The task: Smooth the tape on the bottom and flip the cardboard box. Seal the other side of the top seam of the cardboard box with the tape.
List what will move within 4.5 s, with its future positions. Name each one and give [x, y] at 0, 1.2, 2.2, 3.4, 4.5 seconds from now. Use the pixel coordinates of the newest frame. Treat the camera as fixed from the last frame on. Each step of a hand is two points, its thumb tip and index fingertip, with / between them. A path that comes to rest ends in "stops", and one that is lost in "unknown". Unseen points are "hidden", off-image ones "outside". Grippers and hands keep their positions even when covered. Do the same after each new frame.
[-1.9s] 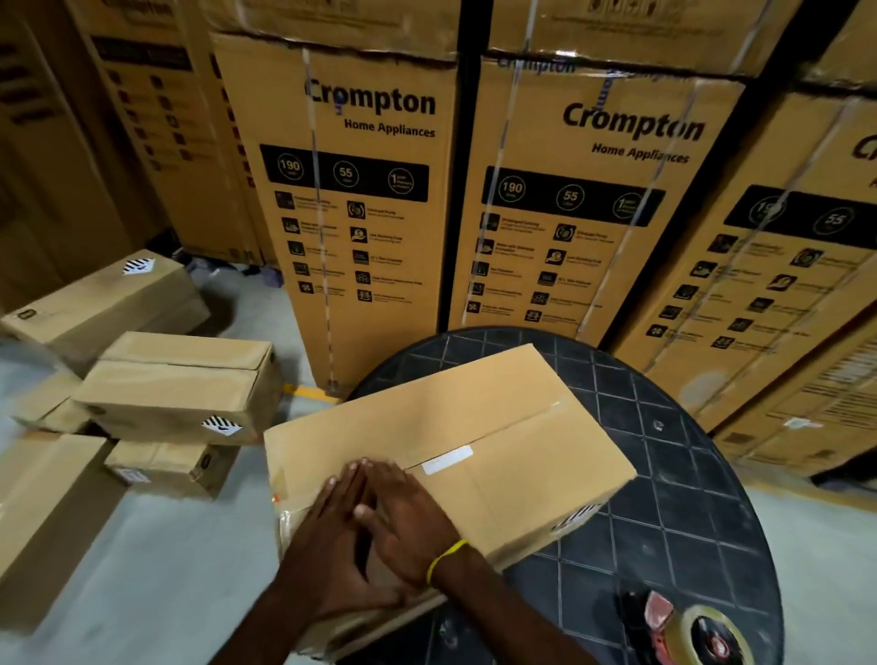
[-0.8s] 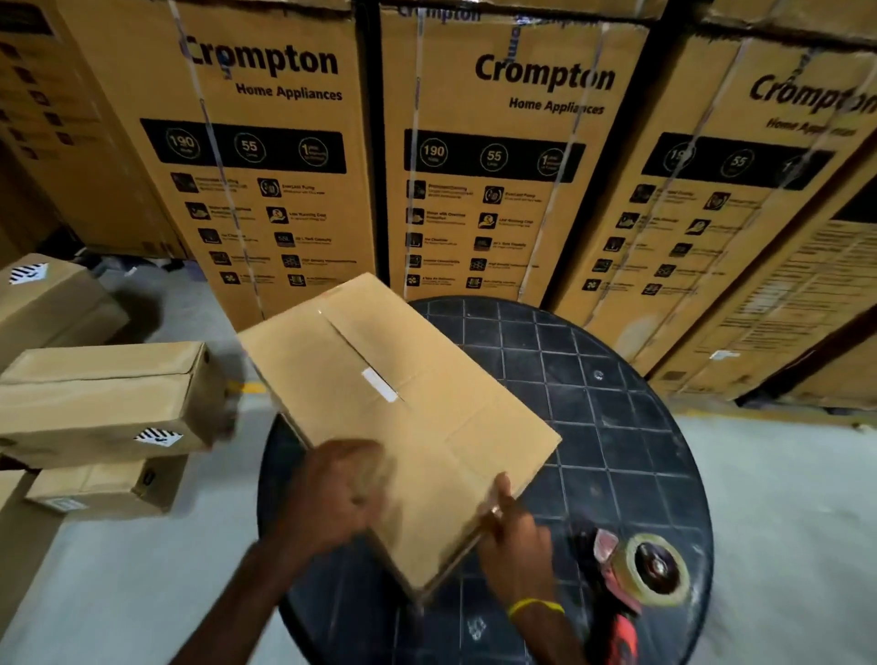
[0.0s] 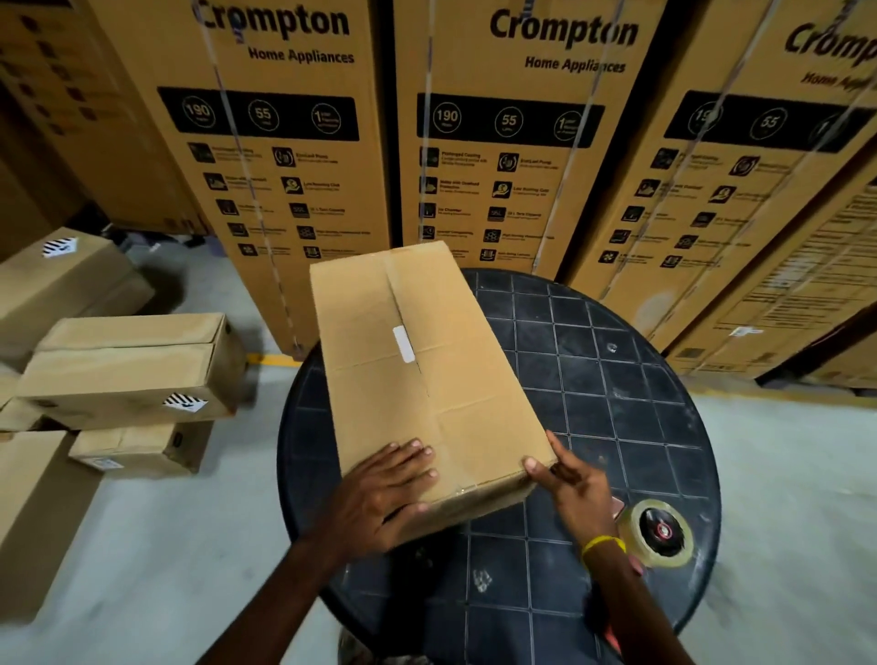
red tape dispenser with clear tape roll: [644, 542] [660, 533] [521, 461] [438, 471] [447, 474]
left hand: [427, 501]/[438, 468] [442, 518]/[432, 433] [434, 423]/[443, 435] [305, 471]/[298, 472] [302, 464]/[312, 465]
right hand: [526, 471]/[545, 439] [609, 539]/[602, 538] [489, 516]/[504, 503] [474, 498]/[466, 470] [488, 499]/[499, 490]

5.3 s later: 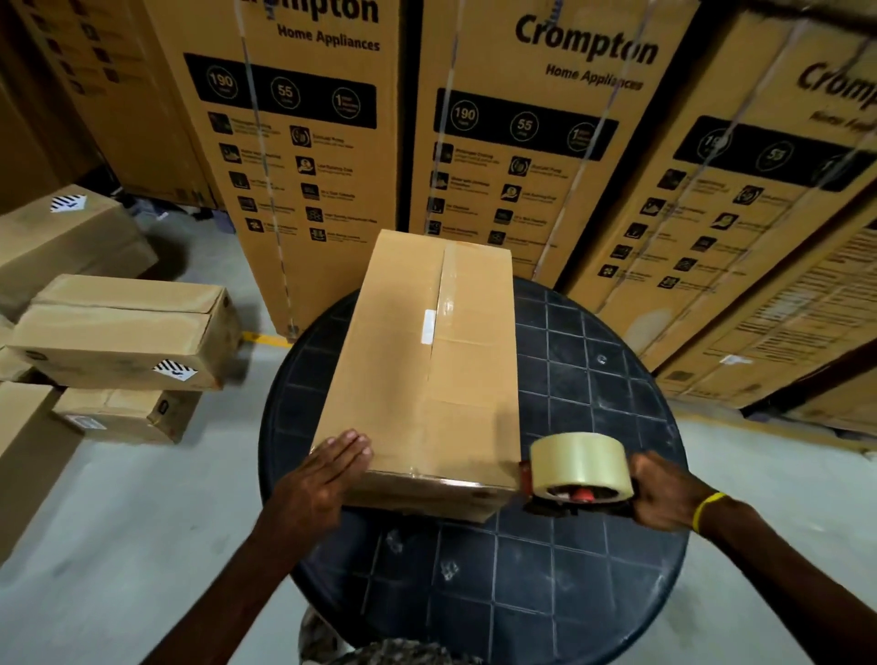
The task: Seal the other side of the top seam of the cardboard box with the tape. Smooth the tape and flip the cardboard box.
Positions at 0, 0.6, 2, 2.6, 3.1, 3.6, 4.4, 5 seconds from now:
red tape dispenser with clear tape roll: [577, 476] [606, 493] [611, 546] stops
left hand: [329, 475]/[364, 451] [535, 482]/[541, 464] [513, 489]/[544, 485] [512, 512]/[536, 427] [477, 514]/[489, 506] [475, 529]/[485, 485] [493, 497]/[498, 454] [474, 518]/[485, 480]
right hand: [604, 508]/[607, 494] [648, 520]/[666, 521] [591, 536]/[604, 557] [528, 471]/[531, 499] [525, 471]/[520, 497] [531, 528]/[518, 485] [537, 477]/[527, 504] [511, 480]/[508, 499]

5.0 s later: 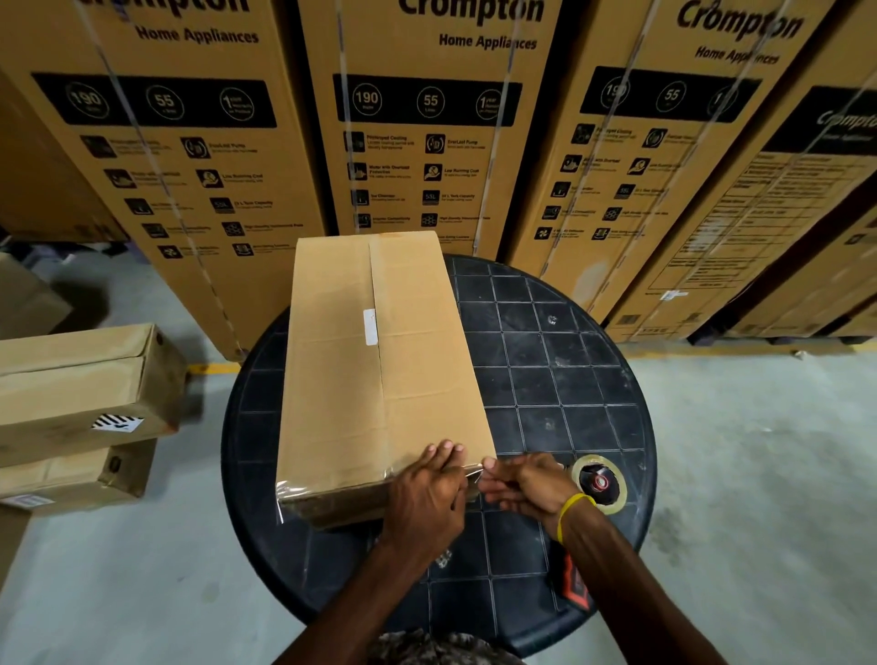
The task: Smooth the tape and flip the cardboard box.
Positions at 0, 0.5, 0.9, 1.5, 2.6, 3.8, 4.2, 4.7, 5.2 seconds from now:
left hand: [452, 504]/[455, 465] [478, 493]/[457, 451] [463, 502]/[454, 449] [425, 501]/[415, 453] [241, 490]/[272, 518] [304, 502]/[275, 521] [292, 495]/[276, 496] [291, 502]/[280, 494] [282, 509]/[280, 492]
right hand: [480, 460]/[480, 478] [485, 465]/[490, 490] [503, 480]/[493, 444] [458, 484]/[464, 433] [387, 485]/[387, 441] [386, 485]/[386, 440] [296, 499]/[282, 478] [467, 470]/[444, 453] [472, 480]/[471, 443]

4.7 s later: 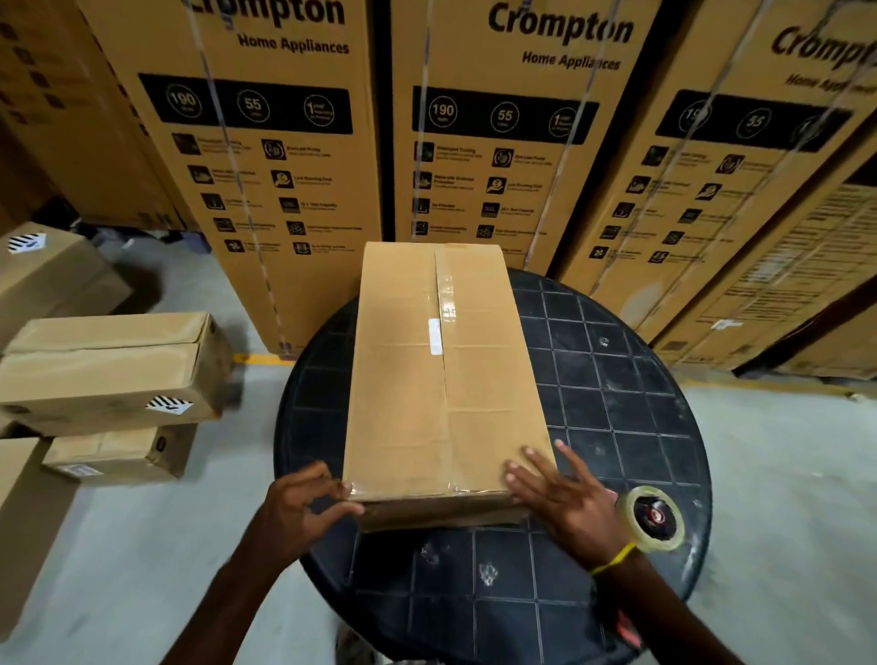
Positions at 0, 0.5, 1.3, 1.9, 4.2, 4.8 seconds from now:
brown cardboard box with white label: [444, 373] [444, 375] [442, 375] [441, 381] [419, 392] [431, 385]
left hand: [363, 506]/[348, 497] [349, 511]/[349, 495] [442, 530]/[446, 419] [459, 525]/[456, 427] [299, 434]/[318, 471] [361, 473]/[335, 440]
right hand: [530, 491]/[510, 472] [538, 503]/[539, 465] [545, 508]/[536, 480] [506, 491]/[500, 465] [412, 392]/[455, 356] [350, 488]/[396, 409]

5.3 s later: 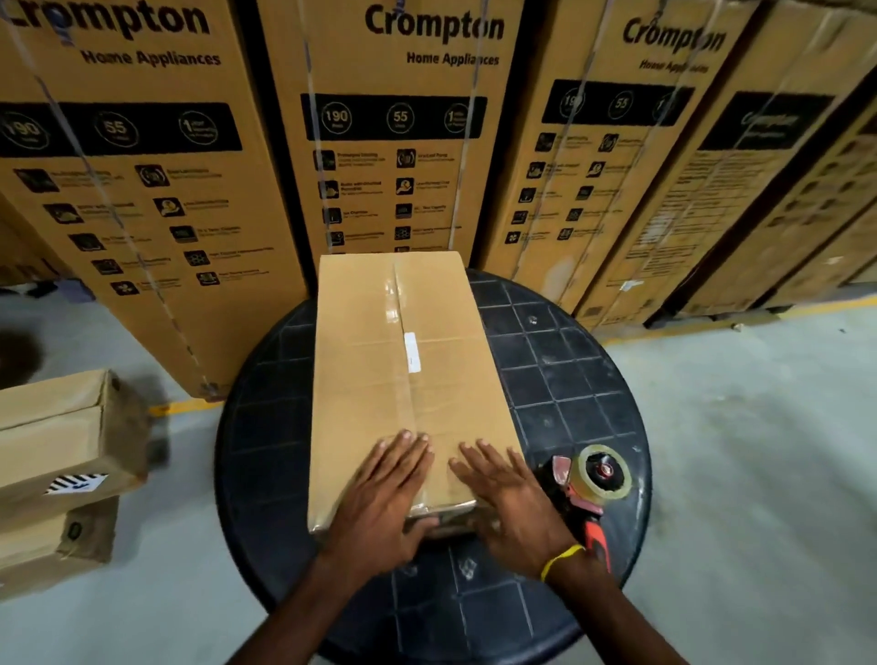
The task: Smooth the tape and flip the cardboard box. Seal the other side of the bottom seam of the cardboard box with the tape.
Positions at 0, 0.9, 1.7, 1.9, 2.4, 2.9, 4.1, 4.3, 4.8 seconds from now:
red tape dispenser with clear tape roll: [591, 487] [592, 475] [502, 454] [477, 467] [412, 460] [454, 466] [445, 476] [443, 478] [501, 469]
left hand: [436, 526]/[428, 449] [444, 518]/[432, 443] [393, 438]/[425, 455] [387, 481]/[399, 481] [338, 490]/[341, 495] [286, 509]/[283, 522] [320, 520]/[335, 522] [310, 514]/[289, 504] [338, 538]/[368, 498]
right hand: [480, 515]/[450, 457] [574, 502]/[566, 490] [471, 528]/[479, 488] [441, 549]/[468, 517] [421, 531]/[392, 479] [473, 519]/[455, 484] [491, 506]/[496, 496] [499, 500]/[498, 490] [546, 500]/[548, 473]

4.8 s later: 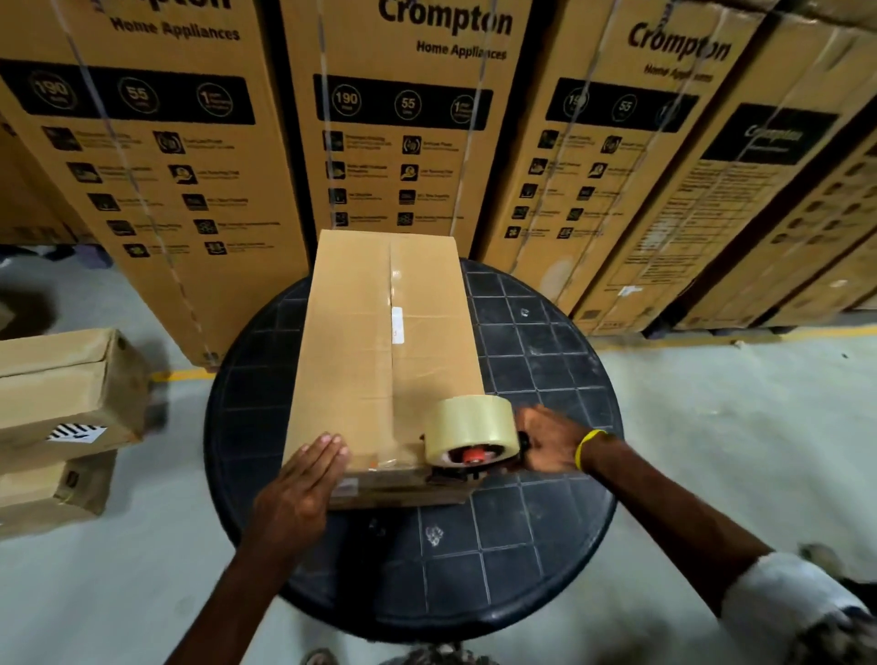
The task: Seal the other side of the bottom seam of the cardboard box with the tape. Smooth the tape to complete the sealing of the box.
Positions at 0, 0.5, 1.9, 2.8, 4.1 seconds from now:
red tape dispenser with clear tape roll: [470, 439] [537, 440] [566, 462] [565, 480] [570, 491]
left hand: [307, 482]/[339, 449] [436, 507]/[455, 456] [502, 455]/[504, 454] [504, 444]/[518, 450] [464, 480]/[467, 440]
right hand: [506, 466]/[513, 444] [559, 471]/[563, 447] [614, 461]/[615, 461] [529, 520]/[537, 540] [523, 492]/[518, 467]

